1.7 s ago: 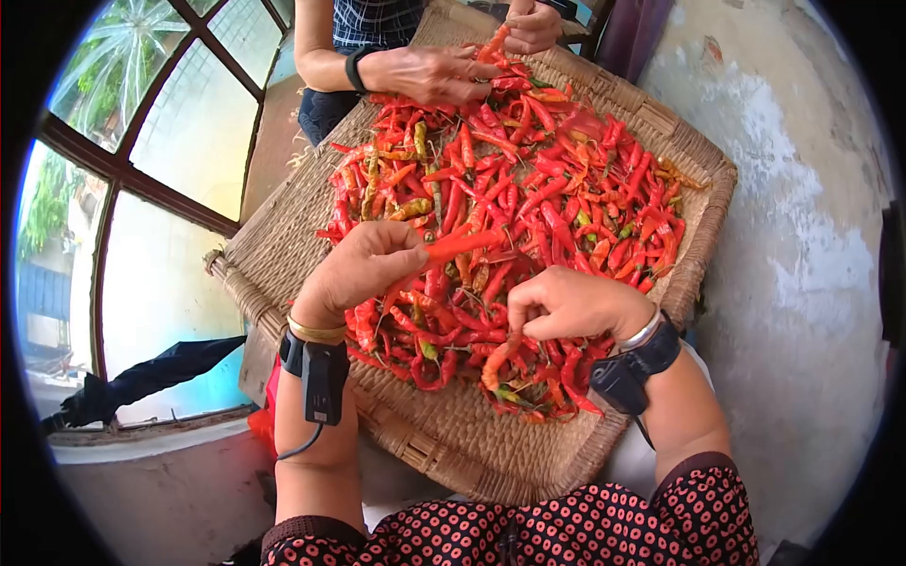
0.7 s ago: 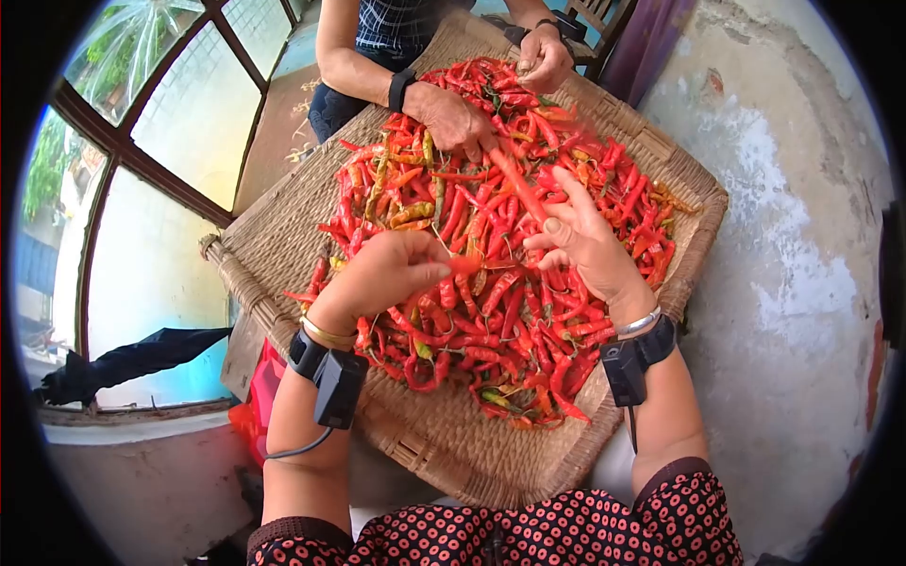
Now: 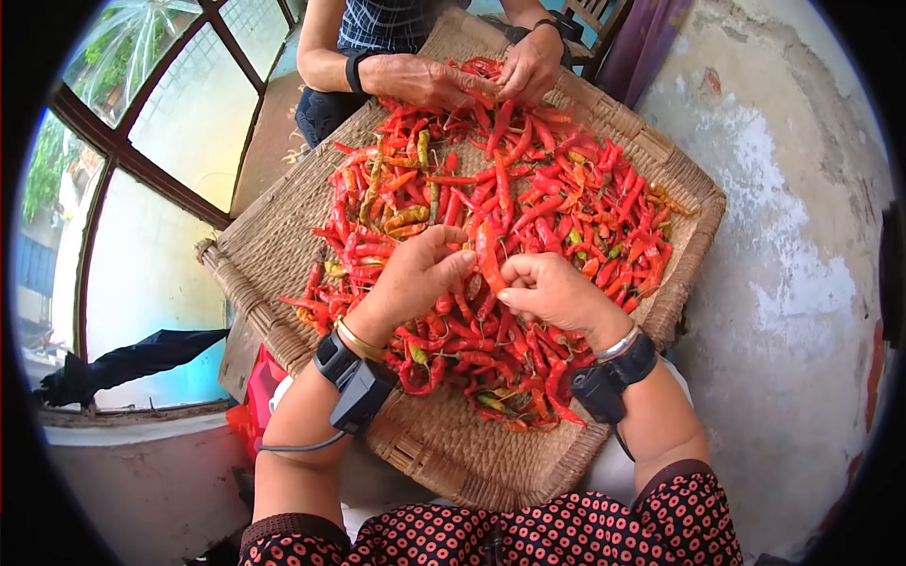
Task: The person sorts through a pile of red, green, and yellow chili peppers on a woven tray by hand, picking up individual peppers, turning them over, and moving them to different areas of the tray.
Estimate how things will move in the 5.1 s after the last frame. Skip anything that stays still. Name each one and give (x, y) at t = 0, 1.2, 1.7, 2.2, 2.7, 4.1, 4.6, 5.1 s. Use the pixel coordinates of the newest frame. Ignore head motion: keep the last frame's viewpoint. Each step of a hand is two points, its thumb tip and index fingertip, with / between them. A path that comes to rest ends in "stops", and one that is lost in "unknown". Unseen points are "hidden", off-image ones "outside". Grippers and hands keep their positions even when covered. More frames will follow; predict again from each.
bright red chili pepper: hidden hidden hidden hidden hidden hidden (465, 291) (460, 237)
left hand: (469, 259)/(466, 235) (457, 305)/(447, 288) (463, 285)/(456, 282) (439, 214)/(445, 195) (451, 278)/(446, 266) (438, 297)/(425, 280) (461, 306)/(450, 297) (443, 287)/(436, 285)
right hand: (500, 298)/(500, 299) (518, 290)/(522, 285) (535, 218)/(530, 207) (511, 309)/(503, 294) (506, 316)/(505, 304) (521, 242)/(515, 217) (476, 307)/(465, 291) (491, 296)/(488, 284)

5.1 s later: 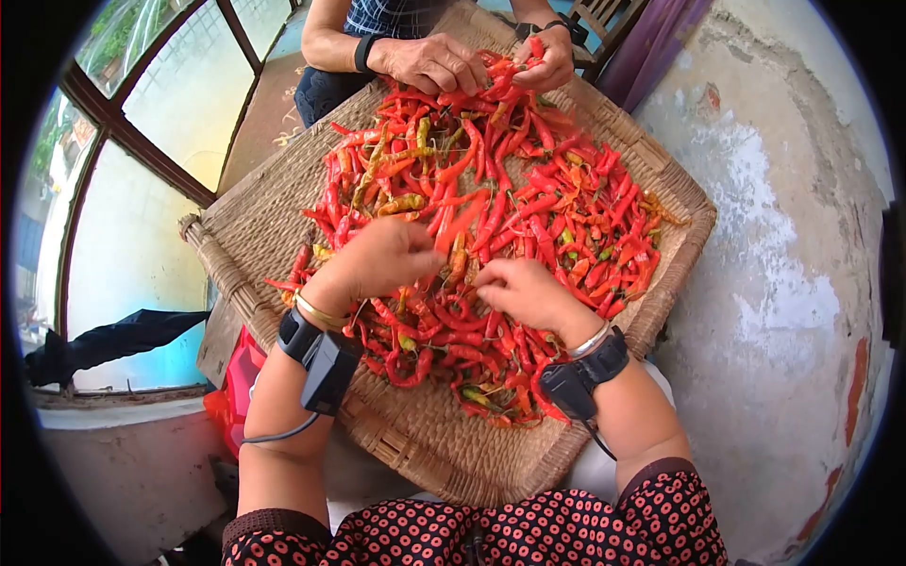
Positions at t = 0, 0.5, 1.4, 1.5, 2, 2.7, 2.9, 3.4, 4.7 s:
slim red chili pepper: hidden hidden (463, 253) (482, 269) (491, 277) hidden hidden hidden hidden
left hand: (437, 277)/(429, 274) (419, 268)/(436, 249) (434, 256)/(426, 262) (450, 267)/(444, 274) (474, 298)/(464, 291) (435, 298)/(445, 276) (434, 288)/(433, 287) (503, 324)/(520, 284) (429, 280)/(425, 270)
right hand: (483, 289)/(479, 278) (462, 328)/(461, 307) (479, 268)/(468, 256) (474, 277)/(461, 271) (511, 262)/(501, 263) (522, 306)/(537, 288) (522, 301)/(532, 283) (529, 313)/(524, 307) (599, 258)/(610, 240)

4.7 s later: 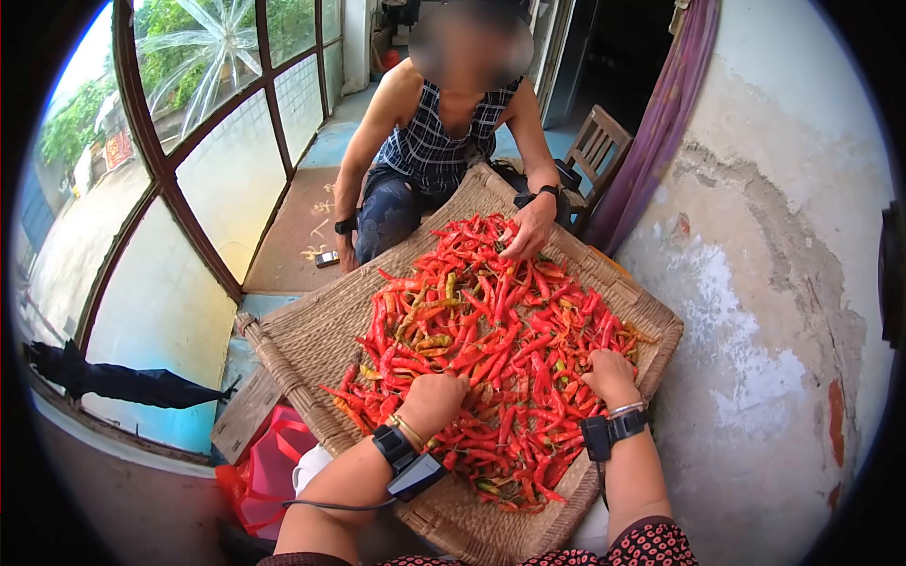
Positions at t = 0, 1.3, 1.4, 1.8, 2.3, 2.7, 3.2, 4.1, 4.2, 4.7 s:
thin red chili pepper: hidden hidden hidden (511, 420) (523, 404) hidden hidden hidden hidden hidden
left hand: (457, 398)/(454, 390) (462, 350)/(466, 351) (467, 359)/(468, 358) (490, 354)/(490, 332) (515, 426)/(513, 432) (483, 328)/(489, 322) (481, 401)/(481, 376) (500, 402)/(503, 382) (508, 406)/(519, 380) (513, 419)/(516, 408)
right hand: (585, 379)/(593, 365) (533, 388)/(530, 389) (524, 394)/(522, 395) (518, 401)/(511, 401) (536, 377)/(529, 374) (567, 375)/(577, 362) (560, 399)/(563, 386) (539, 402)/(545, 404) (533, 410)/(534, 414) (523, 414)/(517, 415)

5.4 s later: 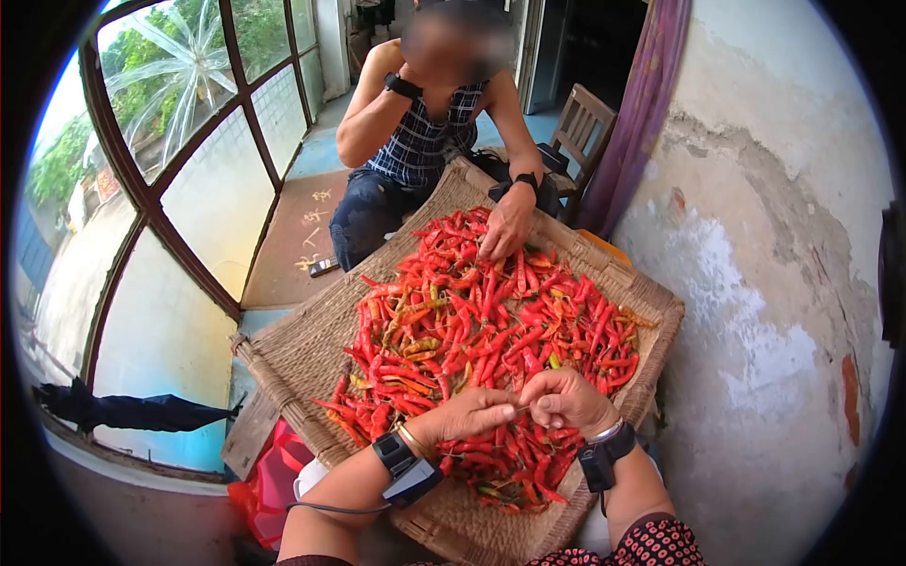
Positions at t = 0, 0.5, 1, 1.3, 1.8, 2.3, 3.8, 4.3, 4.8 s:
small green chili pepper: (518, 408) (513, 387) hidden hidden hidden hidden hidden hidden hidden
left hand: (512, 402)/(524, 398) (497, 401)/(486, 420) (476, 390)/(470, 365) (481, 415)/(475, 401) (479, 425)/(470, 408) (489, 423)/(484, 410) (471, 383)/(469, 358) (473, 338)/(470, 325) (447, 382)/(455, 379)
right hand: (536, 403)/(521, 402) (567, 348)/(554, 340) (506, 406)/(505, 391) (511, 429)/(505, 409) (517, 427)/(509, 407) (502, 423)/(498, 412) (513, 386)/(506, 378) (523, 377)/(519, 370) (518, 383)/(515, 374)

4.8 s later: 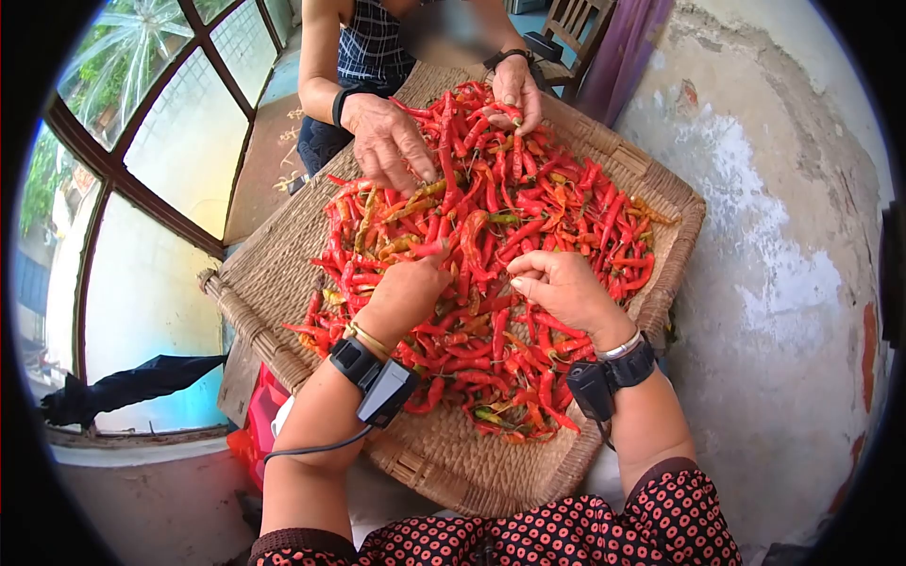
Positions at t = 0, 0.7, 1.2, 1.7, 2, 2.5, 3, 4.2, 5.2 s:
red chili pepper: hidden (493, 302) (452, 251) hidden hidden hidden hidden hidden hidden
short red chili pepper: hidden hidden hidden (482, 293) (481, 312) hidden hidden hidden hidden
small red chili pepper: hidden hidden hidden hidden hidden hidden (476, 277) (490, 313) hidden
left hand: (432, 287)/(441, 283) (484, 292)/(482, 303) (442, 265)/(439, 243) (463, 305)/(456, 306) (466, 315)/(461, 319) (430, 230)/(435, 216) (472, 291)/(477, 263) (481, 319)/(484, 297) (440, 300)/(442, 281)
right hand: (516, 283)/(512, 272) (498, 346)/(498, 335) (497, 339)/(497, 322) (504, 290)/(504, 270) (495, 317)/(491, 312) (489, 310)/(484, 281) (501, 278)/(485, 276) (500, 311)/(493, 308) (541, 296)/(548, 286)

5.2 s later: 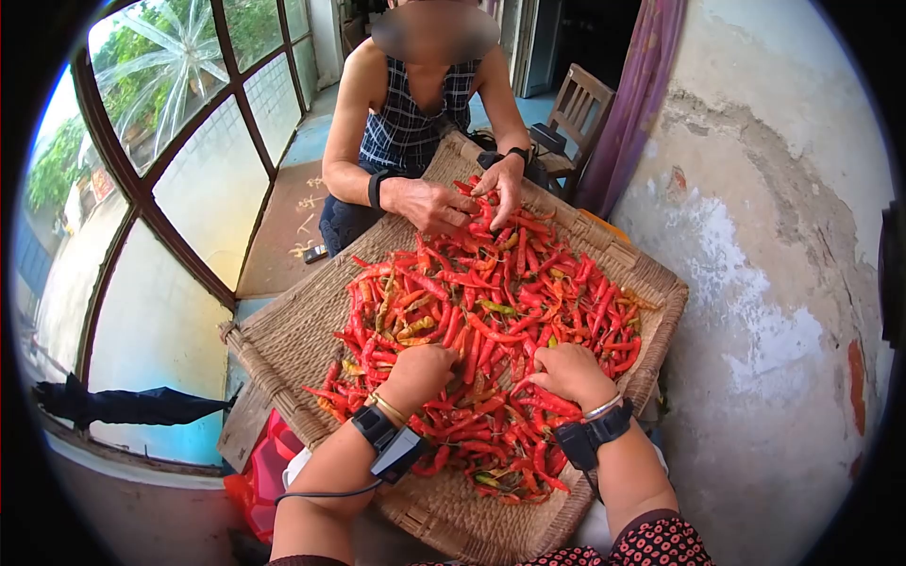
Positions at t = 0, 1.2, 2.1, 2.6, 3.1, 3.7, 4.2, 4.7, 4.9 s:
thick red chili pepper: hidden hidden hidden hidden hidden hidden (491, 395) (457, 303) (455, 300)
left hand: (449, 378)/(452, 361) (493, 381)/(490, 389) (488, 414)/(494, 391) (510, 401)/(509, 398) (485, 384)/(483, 390) (458, 370)/(457, 353) (489, 412)/(480, 413) (448, 316)/(443, 295) (476, 365)/(477, 345)
right hand: (538, 377)/(544, 368) (515, 364)/(508, 346) (521, 396)/(522, 390) (507, 382)/(505, 382) (509, 379)/(502, 379) (506, 382)/(501, 371) (507, 378)/(499, 368) (520, 349)/(511, 339) (503, 365)/(499, 351)

